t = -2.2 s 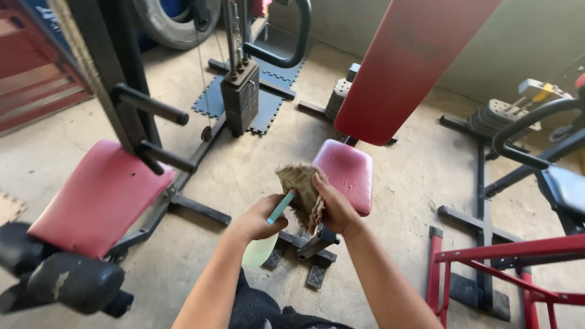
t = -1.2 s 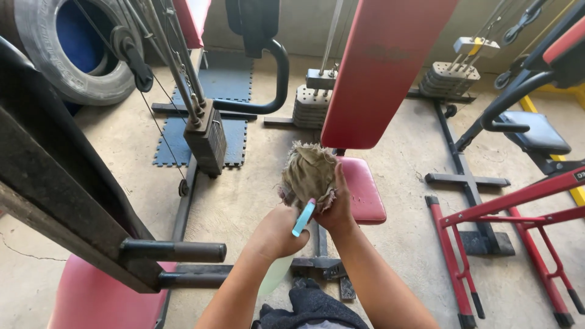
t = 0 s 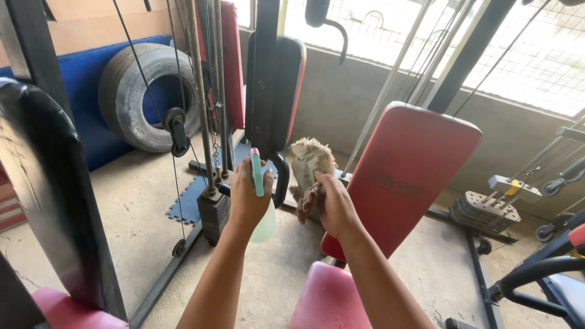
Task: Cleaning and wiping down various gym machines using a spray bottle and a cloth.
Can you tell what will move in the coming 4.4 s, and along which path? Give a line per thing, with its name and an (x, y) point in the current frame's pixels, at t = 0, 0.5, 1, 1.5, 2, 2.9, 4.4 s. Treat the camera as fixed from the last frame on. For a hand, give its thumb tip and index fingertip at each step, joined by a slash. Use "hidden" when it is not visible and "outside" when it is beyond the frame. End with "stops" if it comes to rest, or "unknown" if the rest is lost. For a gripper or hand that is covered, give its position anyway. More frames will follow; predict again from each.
pale green spray bottle with teal trigger: (261, 203) (249, 133) (249, 136) (248, 135) (252, 139) (251, 145) (243, 227)
frayed gray-brown cloth: (312, 172) (333, 28) outside outside (262, 64) (280, 24) (267, 157)
left hand: (266, 172)/(256, 161) (274, 126)/(244, 109) (265, 127)/(245, 116) (265, 125)/(245, 113) (270, 128)/(251, 116) (268, 134)/(247, 123) (247, 213)/(247, 196)
right hand: (320, 173)/(308, 179) (312, 55)/(320, 34) outside outside (280, 70)/(265, 73) (276, 56)/(283, 15) (268, 171)/(270, 148)

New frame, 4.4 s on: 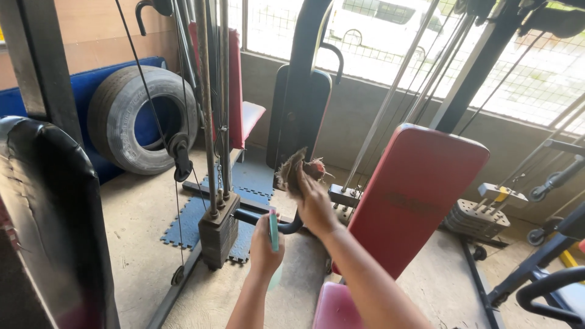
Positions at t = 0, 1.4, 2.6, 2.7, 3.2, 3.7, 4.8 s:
pale green spray bottle with teal trigger: (273, 249) (262, 212) (273, 192) (274, 190) (274, 191) (274, 198) (296, 262)
frayed gray-brown cloth: (298, 174) (301, 181) (321, 159) (339, 118) (326, 77) (315, 189) (284, 217)
left hand: (277, 233)/(275, 214) (270, 188)/(255, 183) (288, 179)/(266, 169) (289, 178)/(267, 168) (290, 178)/(268, 167) (292, 183)/(268, 172) (302, 248)/(293, 225)
right hand: (300, 188)/(302, 164) (305, 197)/(294, 189) (331, 151)/(317, 155) (347, 123)/(333, 118) (339, 65)/(319, 72) (324, 190)/(310, 186) (292, 286)/(311, 241)

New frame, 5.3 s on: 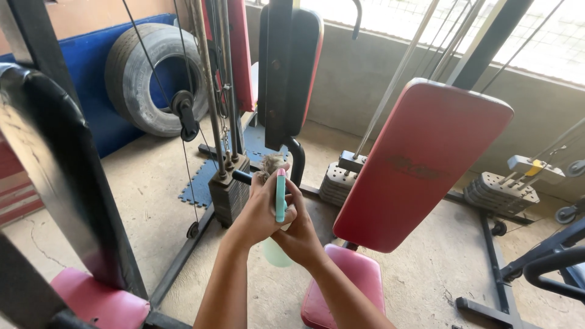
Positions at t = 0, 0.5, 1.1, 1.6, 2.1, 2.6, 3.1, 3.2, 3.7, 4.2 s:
pale green spray bottle with teal trigger: (280, 221) (279, 209) (285, 194) (273, 190) (271, 187) (272, 189) (272, 189) (271, 189) (274, 184) (293, 229)
frayed gray-brown cloth: (271, 168) (263, 162) (218, 143) (228, 39) (233, 107) (236, 6) (236, 57) (237, 75) (243, 139) (267, 180)
left hand: (293, 212)/(287, 163) (276, 207)/(266, 147) (209, 149)/(209, 132) (263, 50)/(221, 9) (227, 102)/(232, 88) outside/(253, 2) (232, 51)/(257, 53) (232, 71)/(254, 68) (240, 142)/(256, 139) (252, 168)/(272, 170)
right hand: (264, 227)/(284, 178) (272, 203)/(298, 160) (273, 172)/(266, 167) (266, 169)/(257, 158) (266, 169)/(257, 158) (267, 171)/(257, 163) (266, 171)/(257, 155) (266, 170)/(256, 156) (267, 164)/(255, 149) (298, 212)/(294, 188)

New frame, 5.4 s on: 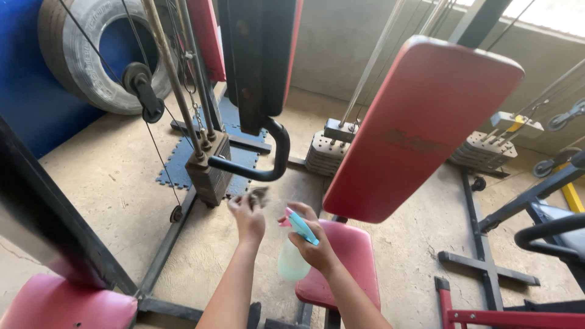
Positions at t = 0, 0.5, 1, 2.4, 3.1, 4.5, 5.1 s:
pale green spray bottle with teal trigger: (296, 249) (308, 261) (303, 236) (257, 224) (236, 230) (236, 240) (298, 283)
frayed gray-brown cloth: (255, 197) (304, 211) (303, 198) (291, 116) (283, 196) (256, 176) (344, 243)
left hand: (248, 198)/(248, 193) (296, 213)/(289, 198) (316, 257)/(294, 222) (276, 221)/(245, 200) (248, 230)/(225, 193) (245, 239)/(230, 209) (315, 282)/(313, 246)
right hand: (291, 237)/(280, 226) (297, 242)/(289, 234) (294, 221)/(292, 206) (281, 134)/(280, 108) (283, 215)/(273, 196) (273, 202)/(269, 195) (362, 239)/(345, 227)

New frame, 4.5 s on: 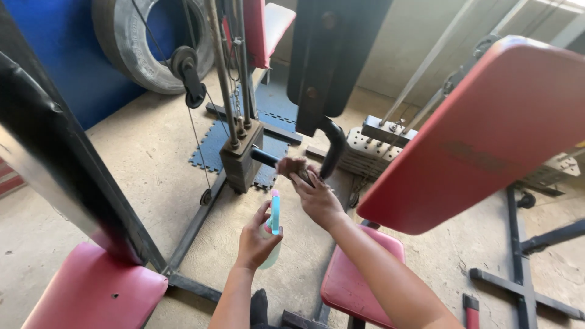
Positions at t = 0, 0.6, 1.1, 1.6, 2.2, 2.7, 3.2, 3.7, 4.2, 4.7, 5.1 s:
pale green spray bottle with teal trigger: (271, 232) (332, 283) outside outside outside outside outside outside outside outside (353, 325)
frayed gray-brown cloth: (294, 169) (384, 248) (379, 300) outside outside outside outside outside (418, 285) (363, 276) (365, 228)
left hand: (281, 232)/(267, 200) (351, 284)/(351, 247) outside/(345, 319) outside outside outside outside outside outside outside/(352, 302) (358, 323)/(347, 297)
right hand: (309, 197)/(306, 189) (406, 246)/(386, 232) (393, 312)/(374, 291) outside outside outside outside outside (413, 291)/(408, 281) (359, 295)/(361, 275) (367, 238)/(367, 222)

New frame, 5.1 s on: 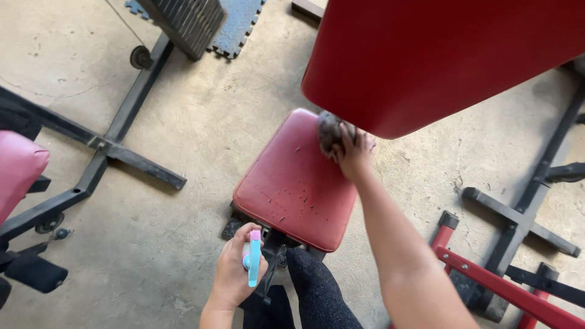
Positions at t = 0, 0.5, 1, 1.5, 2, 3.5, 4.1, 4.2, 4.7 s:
pale green spray bottle with teal trigger: (251, 262) (250, 270) (237, 265) (228, 271) (212, 301) outside outside outside outside
frayed gray-brown cloth: (336, 133) (264, 213) (279, 138) (264, 148) (254, 237) (264, 300) outside outside outside
left hand: (262, 259)/(256, 228) (257, 267)/(252, 235) (247, 264)/(238, 233) (238, 269)/(228, 241) (222, 297)/(214, 264) outside outside outside outside
right hand: (335, 147)/(342, 126) (272, 234)/(268, 217) (287, 152)/(281, 134) (258, 158)/(255, 150) (262, 244)/(258, 234) (264, 317)/(260, 309) outside outside outside

